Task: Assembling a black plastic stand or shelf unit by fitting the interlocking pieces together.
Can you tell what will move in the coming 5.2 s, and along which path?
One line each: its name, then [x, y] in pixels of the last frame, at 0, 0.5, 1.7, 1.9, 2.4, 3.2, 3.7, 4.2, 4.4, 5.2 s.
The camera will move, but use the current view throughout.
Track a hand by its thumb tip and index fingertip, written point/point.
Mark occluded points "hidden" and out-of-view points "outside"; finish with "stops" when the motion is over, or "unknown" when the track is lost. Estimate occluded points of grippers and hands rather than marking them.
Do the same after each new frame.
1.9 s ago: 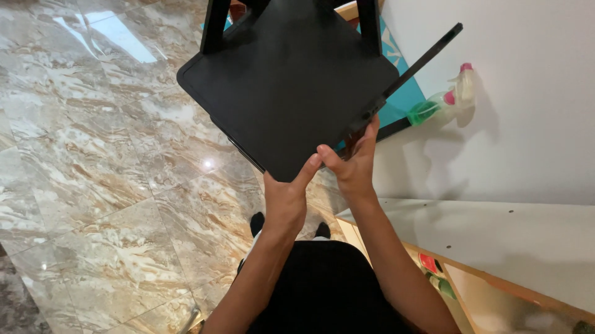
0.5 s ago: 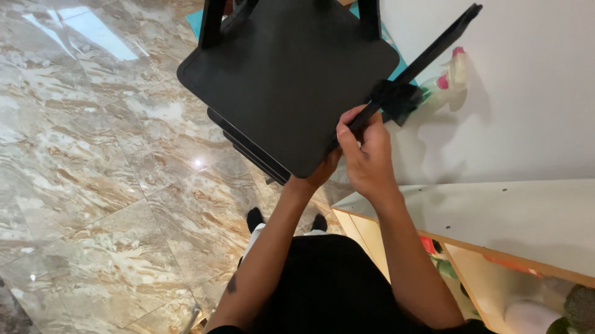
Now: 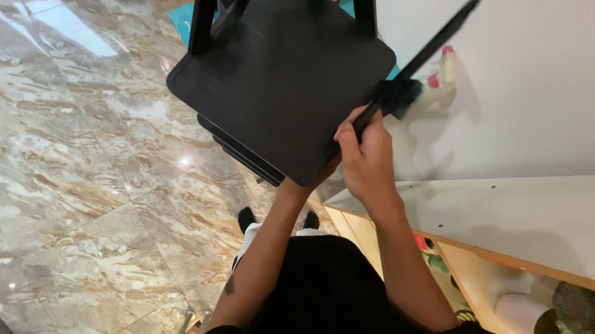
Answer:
black X-shaped plastic support: [390, 93] [406, 114] [384, 76] [378, 84] [397, 69] [445, 64] [415, 131] [373, 219] [302, 263] [173, 77]
black plastic tiered shelf stand: [282, 83] [282, 87] [280, 94] [274, 100] [285, 97] [284, 103] [283, 100] [265, 80] [311, 71] [311, 71]
left hand: [342, 152]/[339, 136] [344, 156]/[349, 143] [347, 134]/[344, 107] [349, 121]/[346, 92] [331, 94]/[328, 73] [349, 42]/[342, 22] [310, 112]/[304, 95] [259, 164]/[262, 152] [209, 165]/[209, 162] [125, 118]/[136, 120]
right hand: [345, 128]/[346, 120] [363, 135]/[358, 130] [364, 92]/[374, 40] [355, 91]/[366, 54] [372, 64]/[377, 69] [414, 104]/[409, 97] [402, 169]/[400, 170] [341, 249]/[348, 238] [294, 275]/[301, 264] [189, 123]/[202, 117]

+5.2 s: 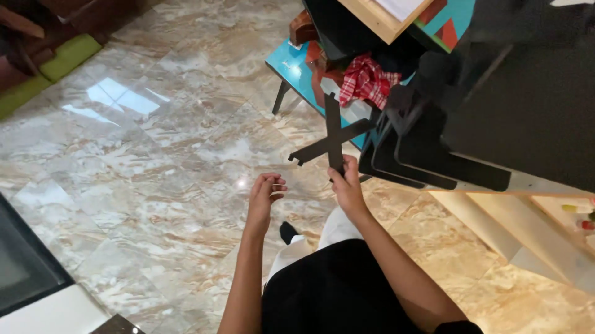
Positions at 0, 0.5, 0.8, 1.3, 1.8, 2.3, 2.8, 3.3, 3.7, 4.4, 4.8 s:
black X-shaped plastic support: [334, 140] [335, 82] [327, 59] [289, 13] outside outside outside outside hidden hidden hidden
red and white checked cloth: [367, 82] [367, 82] [367, 82] [367, 82] [327, 78] [317, 61] outside outside outside outside outside
left hand: [269, 180]/[276, 178] [264, 121]/[268, 124] [264, 93]/[267, 100] [251, 48]/[252, 54] [254, 39]/[256, 43] outside outside outside outside outside outside
right hand: [330, 170]/[337, 160] [330, 115]/[337, 112] [328, 99]/[334, 96] [292, 70]/[299, 71] [297, 81]/[326, 80] [328, 62]/[330, 62] outside outside outside outside outside

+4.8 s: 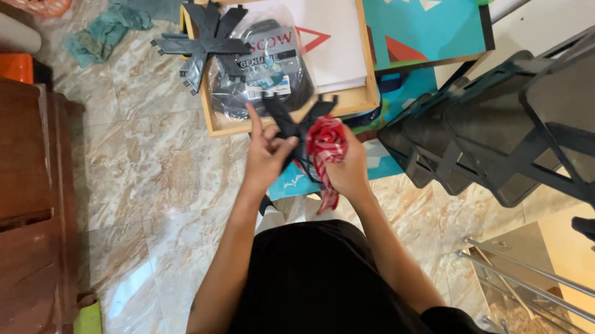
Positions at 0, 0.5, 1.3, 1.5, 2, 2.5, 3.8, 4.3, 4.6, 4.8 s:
black X-shaped plastic support: [297, 133] [277, 125] [330, 170] [326, 166] [308, 155] [281, 134] [416, 302] outside outside outside
red and white checked cloth: [326, 148] [317, 149] [364, 168] [361, 163] [352, 158] [368, 122] [388, 85] stops
left hand: [291, 143]/[243, 110] [274, 132]/[246, 105] [332, 175]/[319, 137] [327, 173]/[313, 134] [307, 159]/[292, 132] [275, 136]/[267, 131] [318, 258]/[319, 247] outside/[540, 311] outside outside
right hand: [322, 151]/[322, 125] [315, 159]/[317, 136] [372, 152]/[368, 143] [364, 161]/[371, 144] [348, 160]/[364, 122] [364, 112]/[380, 94] [417, 286]/[405, 264] outside outside outside

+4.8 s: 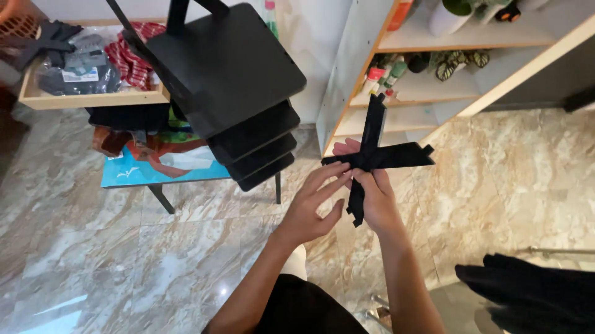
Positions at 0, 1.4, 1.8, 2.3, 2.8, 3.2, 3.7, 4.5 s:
black X-shaped plastic support: [366, 159] [335, 6] [330, 1] outside outside outside outside [388, 2]
black plastic tiered shelf stand: [226, 70] [245, 73] [242, 68] [240, 69] [238, 65] [237, 67] [239, 67] [253, 81]
left hand: [340, 202]/[349, 176] [318, 95]/[327, 90] [324, 82]/[332, 95] [327, 83]/[330, 92] [327, 81]/[330, 93] [327, 83]/[330, 92] [331, 80]/[332, 94] [361, 112]/[354, 109]
right hand: [356, 171]/[352, 140] [321, 16]/outside [319, 9]/outside [309, 9]/outside [306, 5]/outside [306, 3]/outside outside [379, 39]/outside

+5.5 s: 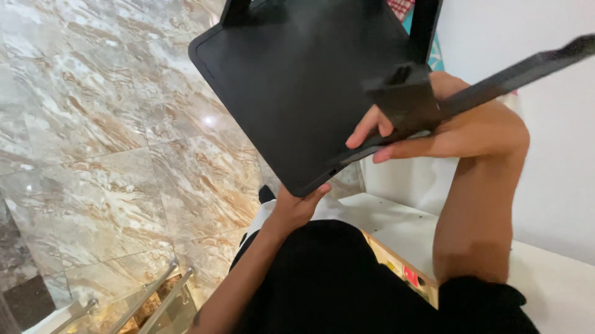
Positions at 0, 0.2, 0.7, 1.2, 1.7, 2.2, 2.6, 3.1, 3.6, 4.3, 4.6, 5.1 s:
black X-shaped plastic support: [423, 113] [415, 120] [411, 135] [404, 158] [408, 137] [385, 137] [382, 123] [390, 118] [405, 117] [413, 114] [407, 118] [408, 142]
black plastic tiered shelf stand: [302, 83] [305, 82] [328, 80] [339, 78] [334, 79] [317, 84] [307, 82] [314, 78] [318, 77] [318, 76] [307, 83] [314, 90]
left hand: [328, 187]/[324, 173] [324, 187]/[322, 175] [325, 181]/[325, 163] [331, 171]/[335, 165] [331, 152]/[349, 152] [313, 151]/[344, 157] [310, 148]/[345, 155] [316, 147]/[348, 158] [302, 170]/[346, 153] [331, 150]/[344, 139] [327, 159]/[345, 155] [324, 166]/[349, 158]
right hand: [386, 161]/[388, 129] [375, 163]/[357, 145] [372, 170]/[364, 160] [381, 176]/[362, 166] [366, 163]/[366, 159] [355, 162]/[353, 159] [353, 157]/[353, 153] [359, 158]/[358, 152] [371, 158]/[369, 154] [377, 154]/[369, 149] [371, 165]/[365, 155] [373, 173]/[371, 166]

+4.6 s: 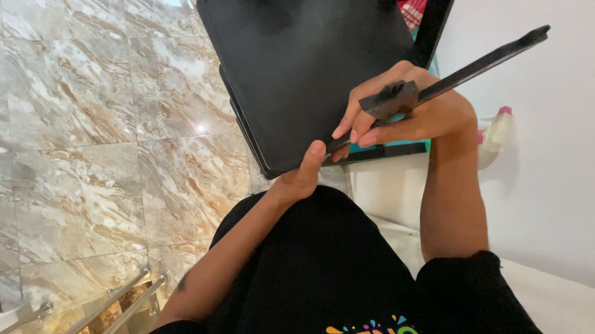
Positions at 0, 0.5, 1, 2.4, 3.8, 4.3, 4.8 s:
black X-shaped plastic support: [404, 100] [406, 123] [400, 122] [347, 110] [354, 109] [355, 115] [354, 128]
black plastic tiered shelf stand: [305, 67] [311, 73] [308, 79] [280, 82] [283, 79] [284, 81] [288, 84]
left hand: [322, 145]/[340, 144] [319, 151]/[344, 146] [319, 150]/[341, 148] [283, 125]/[309, 142] [269, 142]/[310, 152] [268, 139]/[306, 156] [276, 144]/[312, 155]
right hand: [366, 148]/[361, 138] [369, 155]/[367, 148] [363, 156]/[355, 138] [369, 104]/[339, 101] [340, 129]/[367, 92] [336, 122]/[355, 103] [356, 128]/[371, 116]

